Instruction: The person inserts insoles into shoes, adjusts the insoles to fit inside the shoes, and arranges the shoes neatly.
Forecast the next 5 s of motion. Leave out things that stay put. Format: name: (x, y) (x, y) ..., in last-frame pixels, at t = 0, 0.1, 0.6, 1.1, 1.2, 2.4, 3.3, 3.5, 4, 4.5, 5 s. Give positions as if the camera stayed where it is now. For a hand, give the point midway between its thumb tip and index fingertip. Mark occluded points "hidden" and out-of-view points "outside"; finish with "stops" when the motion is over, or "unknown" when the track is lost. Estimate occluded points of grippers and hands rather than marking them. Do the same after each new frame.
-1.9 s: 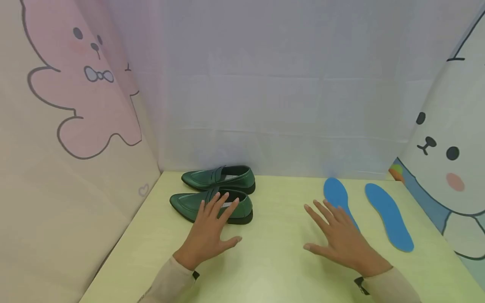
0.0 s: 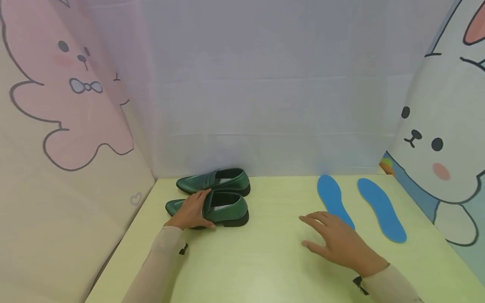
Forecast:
green leather loafer: (212, 210) (212, 210) (213, 211) (224, 216) (229, 216) (285, 216) (293, 216) stops
left hand: (212, 208) (212, 208) (213, 210) (225, 213) (230, 213) (283, 216) (291, 214) (291, 213) (288, 209) (284, 207) (283, 207)
right hand: (300, 231) (299, 229) (303, 224) (306, 223) (307, 222) (327, 215) (332, 212) (331, 212) (321, 213) (305, 217) (307, 219)

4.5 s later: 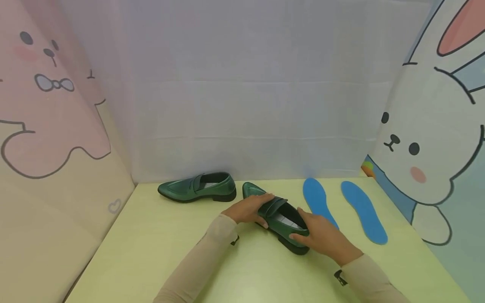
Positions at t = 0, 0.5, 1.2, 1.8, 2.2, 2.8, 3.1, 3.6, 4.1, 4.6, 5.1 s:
right hand: (293, 222) (294, 223) (295, 223) (284, 206) (283, 204) (279, 200) stops

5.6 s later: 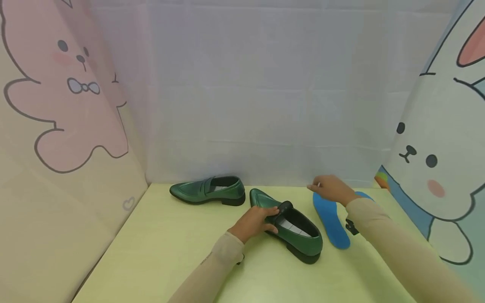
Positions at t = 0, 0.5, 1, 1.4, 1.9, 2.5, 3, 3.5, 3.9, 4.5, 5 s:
blue insole: (330, 219) (330, 219) (331, 219) (330, 219) (332, 216) (332, 216) (332, 214) (328, 213) (329, 215) (323, 228) (304, 227)
right hand: (309, 190) (330, 205) (324, 210) (324, 217) (330, 220) (331, 221) (334, 214) (329, 212) (327, 211) (327, 222) (312, 222)

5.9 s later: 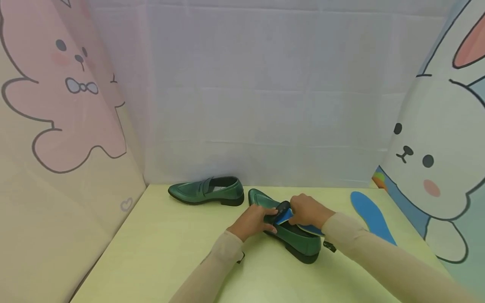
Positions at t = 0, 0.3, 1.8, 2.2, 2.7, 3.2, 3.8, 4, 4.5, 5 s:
blue insole: (290, 217) (288, 217) (299, 231) (299, 232) (296, 230) (297, 231) hidden hidden hidden hidden
right hand: (293, 220) (290, 219) (283, 217) (283, 217) (283, 219) (282, 220) stops

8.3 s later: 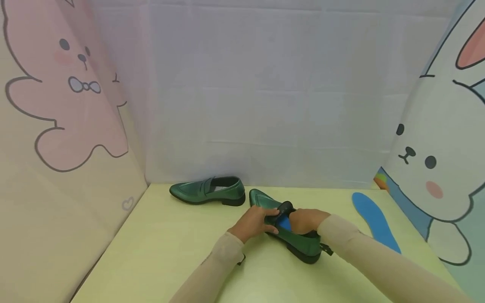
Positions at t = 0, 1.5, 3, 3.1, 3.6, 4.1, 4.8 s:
right hand: (292, 229) (293, 229) (296, 222) (296, 221) (298, 209) (294, 211) (292, 206)

